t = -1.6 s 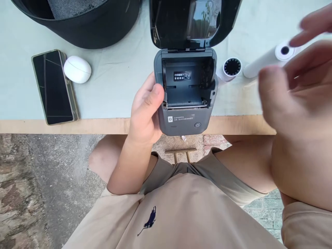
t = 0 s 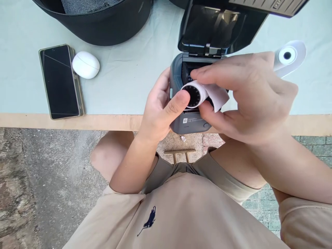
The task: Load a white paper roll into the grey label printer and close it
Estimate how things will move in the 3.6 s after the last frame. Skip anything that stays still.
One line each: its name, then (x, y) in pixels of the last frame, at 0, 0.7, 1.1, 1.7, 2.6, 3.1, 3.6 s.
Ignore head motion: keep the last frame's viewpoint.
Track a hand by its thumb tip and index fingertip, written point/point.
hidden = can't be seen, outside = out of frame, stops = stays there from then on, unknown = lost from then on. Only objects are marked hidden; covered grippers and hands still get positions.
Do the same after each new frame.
thin white paper roll with wide black core: (201, 95) (207, 85) (207, 89) (204, 87) (197, 86) (198, 87) (199, 108)
left hand: (184, 84)/(193, 66) (186, 78)/(192, 68) (191, 85)/(191, 70) (185, 76)/(190, 70) (191, 111)/(178, 60) (193, 114)/(177, 52) (193, 114)/(173, 55)
right hand: (208, 97)/(193, 87) (217, 91)/(203, 82) (207, 95)/(204, 86) (210, 94)/(205, 92) (209, 100)/(221, 43) (221, 85)/(242, 26) (215, 101)/(217, 65)

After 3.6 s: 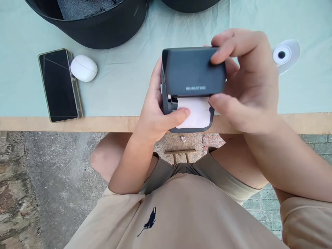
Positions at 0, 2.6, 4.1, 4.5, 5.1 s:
grey label printer: (191, 89) (198, 95) (203, 80) (204, 84) (197, 81)
thin white paper roll with wide black core: (193, 109) (197, 121) (204, 81) (203, 85) (302, 36)
left hand: (188, 115)/(169, 57) (160, 74)/(190, 70) (185, 70)/(194, 60) (187, 74)/(193, 63) (178, 68)/(189, 62)

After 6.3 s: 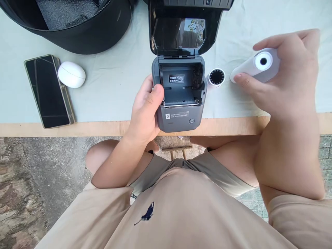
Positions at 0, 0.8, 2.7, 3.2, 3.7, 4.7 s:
grey label printer: (179, 91) (178, 93) (178, 92) (185, 95) (183, 95) (183, 93)
thick white paper roll with small core: (254, 67) (207, 65) (181, 96) (187, 102) (183, 123) (180, 123)
left hand: (158, 80)/(170, 74) (163, 85)/(170, 74) (177, 108)/(171, 73) (182, 120)/(176, 68) (165, 95)/(169, 70) (143, 72)/(179, 65)
right hand: (231, 83)/(252, 45) (214, 88)/(209, 53) (190, 112)/(192, 80) unknown

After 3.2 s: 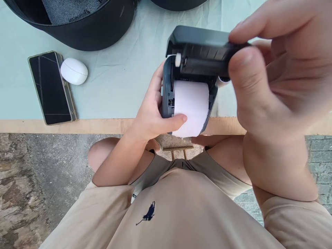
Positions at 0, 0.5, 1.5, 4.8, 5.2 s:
grey label printer: (189, 91) (187, 92) (187, 89) (179, 84) (181, 85)
thin white paper roll with wide black core: (223, 80) hidden hidden (258, 72) (273, 53)
thick white paper roll with small core: (191, 99) (187, 121) (185, 121) hidden hidden
left hand: (186, 117)/(180, 64) (169, 90)/(174, 65) (146, 68)/(183, 60) (151, 69)/(179, 75) (154, 73)/(179, 74)

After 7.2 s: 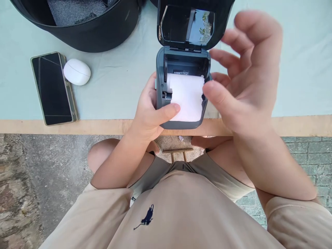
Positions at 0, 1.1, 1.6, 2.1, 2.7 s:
thin white paper roll with wide black core: (186, 89) (184, 121) (181, 117) (189, 88) (248, 54)
left hand: (181, 106)/(175, 73) (166, 86)/(184, 77) (150, 75)/(174, 80) (161, 76)/(184, 73) (161, 74)/(184, 76)
right hand: (204, 91)/(225, 23) (193, 103)/(197, 57) (197, 111)/(199, 54) unknown

